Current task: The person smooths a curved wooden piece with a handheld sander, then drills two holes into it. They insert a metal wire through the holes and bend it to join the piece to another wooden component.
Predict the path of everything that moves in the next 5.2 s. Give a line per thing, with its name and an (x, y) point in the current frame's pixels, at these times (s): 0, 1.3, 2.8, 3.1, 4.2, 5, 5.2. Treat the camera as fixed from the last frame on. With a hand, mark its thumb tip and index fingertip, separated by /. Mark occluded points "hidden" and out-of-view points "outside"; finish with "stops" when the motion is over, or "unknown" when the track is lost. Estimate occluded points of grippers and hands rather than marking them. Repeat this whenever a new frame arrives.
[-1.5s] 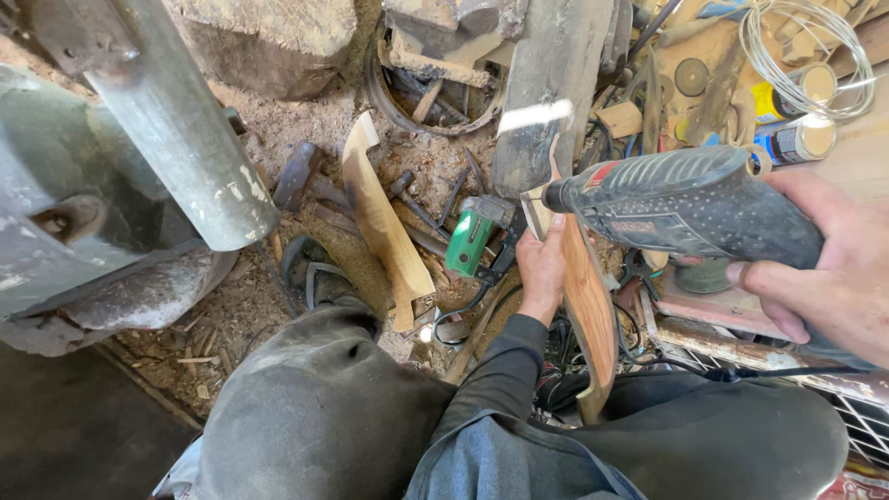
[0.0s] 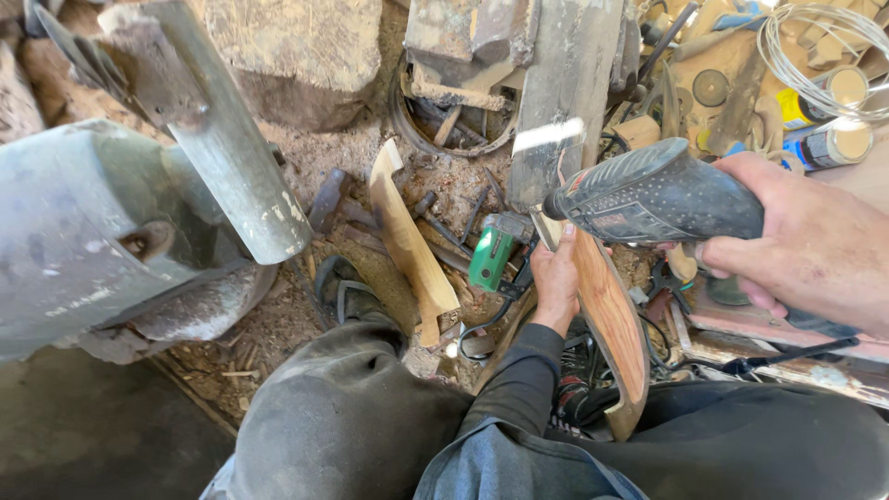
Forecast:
blue-grey corded electric drill: (660, 197) (639, 198) (619, 206) (620, 207) (814, 172) (594, 65) (593, 72)
reddish-brown curved wooden piece: (608, 303) (607, 310) (607, 312) (607, 311) (558, 260) (492, 96) (461, 126)
left hand: (570, 224)/(577, 224) (568, 224)/(578, 220) (569, 225)/(573, 219) (569, 225)/(572, 218) (530, 189)/(539, 188) (481, 70)/(492, 41) (449, 60)/(454, 32)
right hand: (700, 253)/(704, 197) (673, 253)/(681, 202) (649, 254)/(656, 210) (650, 255)/(653, 209) (834, 256)/(799, 245) (585, 98)/(563, 98) (585, 129)/(577, 135)

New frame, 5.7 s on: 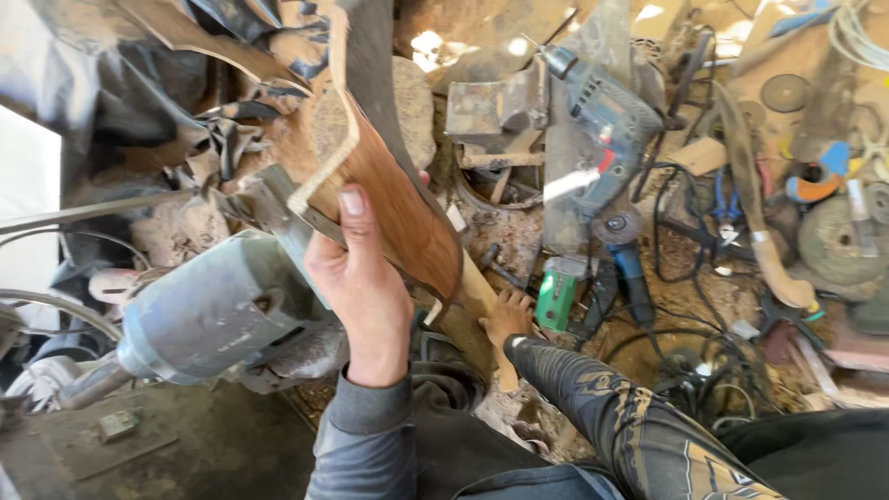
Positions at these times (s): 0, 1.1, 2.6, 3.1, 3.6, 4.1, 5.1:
reddish-brown curved wooden piece: (396, 201) (650, 254) (565, 370) (491, 166) (495, 198) (493, 182) (554, 185)
pale curved wooden piece: (472, 292) (620, 342) (562, 192) (546, 224) (539, 221) (537, 214) (583, 185)
left hand: (349, 190)/(384, 169) (550, 222)/(600, 217) (499, 200)/(526, 196) (528, 203)/(573, 181) (511, 201)/(554, 186) (525, 208)/(560, 185) (621, 261)/(620, 216)
right hand: (473, 314)/(503, 283) (636, 293)/(639, 293) (649, 370)/(659, 302) (612, 380)/(619, 317) (615, 388)/(616, 323) (610, 384)/(614, 320) (635, 333)/(631, 349)

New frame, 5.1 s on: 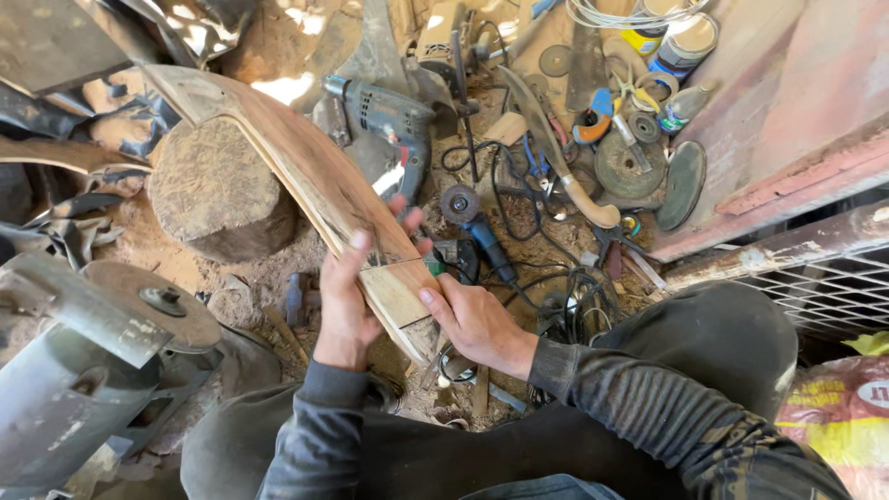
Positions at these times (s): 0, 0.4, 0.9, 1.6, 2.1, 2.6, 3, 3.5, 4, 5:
blue-grey corded electric drill: (390, 118) (390, 118) (390, 118) (390, 118) (390, 118) (390, 118) (390, 118) (385, 104) (557, 60) (572, 214)
reddish-brown curved wooden piece: (303, 194) hidden hidden hidden hidden (203, 131) (239, 148) (271, 162) (293, 173) hidden
pale curved wooden piece: (322, 187) (288, 189) (269, 196) (267, 197) (259, 199) (216, 201) (174, 181) (261, 221) (300, 204) (283, 204)
left hand: (363, 239)/(374, 203) (354, 248)/(346, 200) (301, 212)/(332, 173) (295, 220)/(333, 176) (272, 234)/(300, 176) (256, 263)/(282, 183) (233, 223)/(238, 172) (279, 222)/(282, 188) (313, 253)/(348, 213) (316, 205)/(317, 177)
right hand: (426, 293)/(441, 308) (455, 267)/(463, 242) (423, 298)/(422, 246) (418, 307)/(419, 252) (464, 281)/(440, 248) (460, 347)/(441, 306) (471, 230)/(479, 211) (399, 121)/(405, 129) (597, 117)/(587, 135) (592, 199)/(594, 197)

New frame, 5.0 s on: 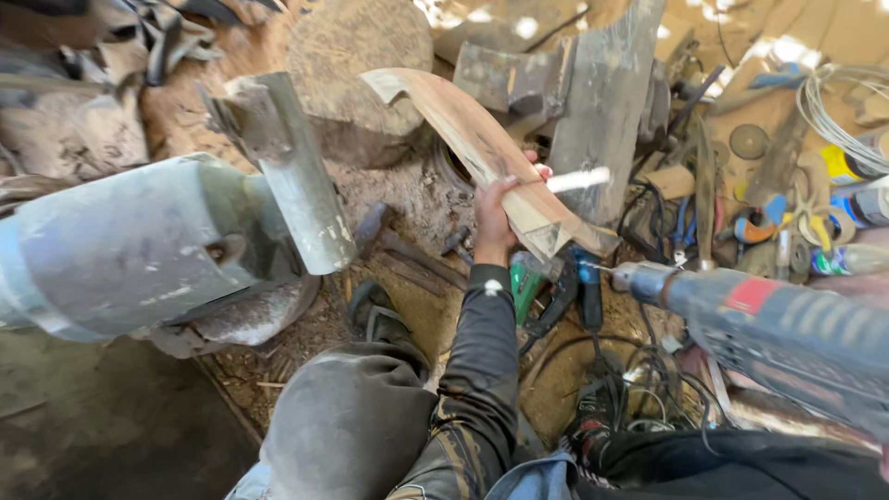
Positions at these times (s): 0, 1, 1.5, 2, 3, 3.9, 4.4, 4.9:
blue-grey corded electric drill: (785, 333) (698, 244) (694, 248) (683, 251) (668, 240) (647, 238) (640, 239) (626, 243)
right hand: (819, 332)/(813, 329) (765, 316)/(747, 291) (757, 322)/(733, 290) (738, 319)/(734, 286) (725, 304)/(718, 275) (706, 298)/(701, 278) (699, 298)/(699, 284) (688, 302)/(701, 295)

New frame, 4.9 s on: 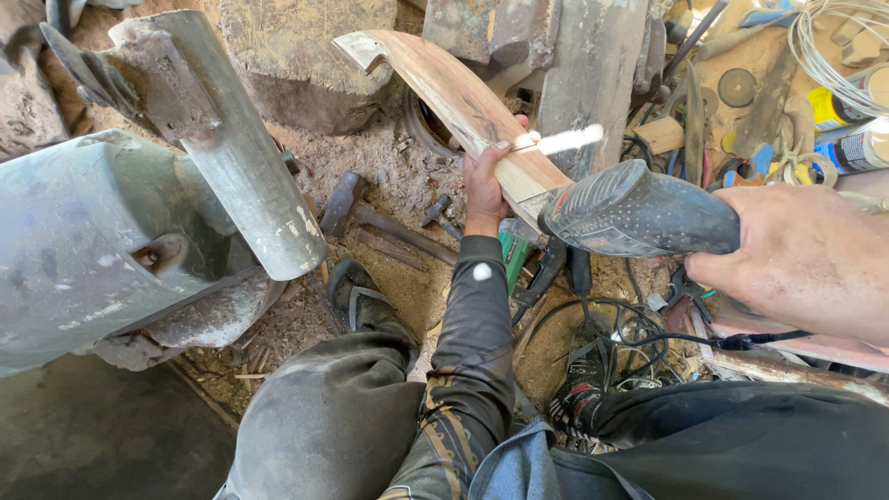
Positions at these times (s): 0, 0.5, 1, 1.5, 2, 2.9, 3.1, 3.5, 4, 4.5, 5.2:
blue-grey corded electric drill: (642, 212) (636, 218) (648, 214) (643, 217) (857, 271) (642, 301) (640, 304) (628, 302) (619, 310) (606, 305) (604, 303)
pale curved wooden piece: (460, 111) (459, 111) (461, 112) (459, 112) (456, 120) (694, 31) (733, 92) (612, 194) (621, 152) (640, 241) (427, 243)
left hand: (507, 141)/(505, 105) (505, 145)/(507, 111) (506, 146)/(504, 114) (505, 147)/(502, 111) (498, 153)/(486, 116) (712, 157)/(671, 59) (732, 194)/(711, 73) (616, 239)/(623, 128) (650, 245)/(630, 120) (670, 258)/(675, 191) (500, 272)/(456, 173)
right hand: (697, 270)/(708, 260) (699, 291)/(701, 261) (702, 272)/(714, 258) (703, 278)/(715, 263) (880, 381)/(849, 357) (657, 317)/(648, 316) (655, 318)/(644, 315) (638, 313)/(624, 318) (643, 317)/(623, 326) (604, 327)/(592, 345) (515, 372)/(512, 365)

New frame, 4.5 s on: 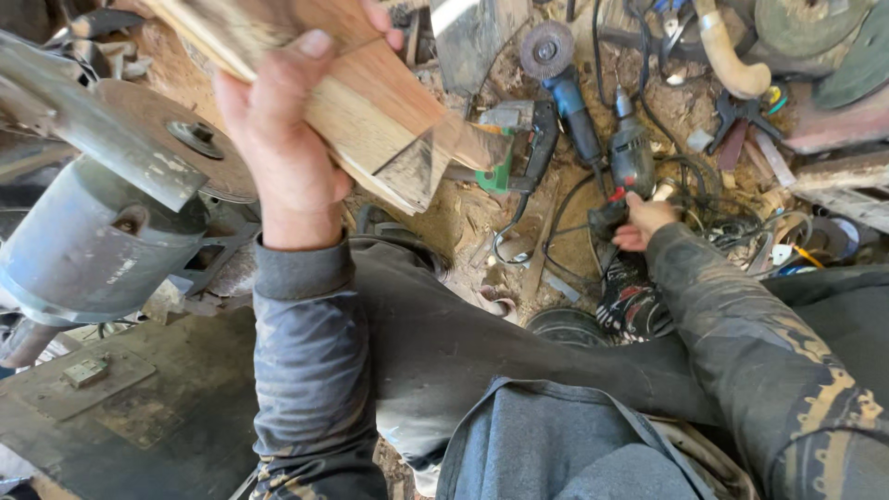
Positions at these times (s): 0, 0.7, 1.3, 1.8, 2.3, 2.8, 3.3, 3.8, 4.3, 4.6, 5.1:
reddish-brown curved wooden piece: hidden hidden hidden hidden hidden hidden hidden hidden (199, 476) (225, 405) hidden
pale curved wooden piece: (285, 42) (91, 115) (333, 93) (538, 122) (540, 140) (529, 238) (403, 286) (257, 236) (124, 397) (166, 323) (217, 233)
left hand: (318, 45)/outside (163, 118)/(117, 56) (395, 106)/(365, 9) (581, 142)/(582, 88) (641, 162)/(601, 79) (533, 223)/(498, 173) (375, 215)/(375, 238) (116, 215)/(154, 218) outside outside (152, 94)/(180, 84)
right hand: (626, 181)/(624, 206) (535, 256)/(536, 251) outside/(871, 152) (769, 318)/(764, 320) (699, 196)/(658, 183) (574, 230)/(560, 212) (532, 209)/(508, 163) (650, 100)/(664, 100) unknown

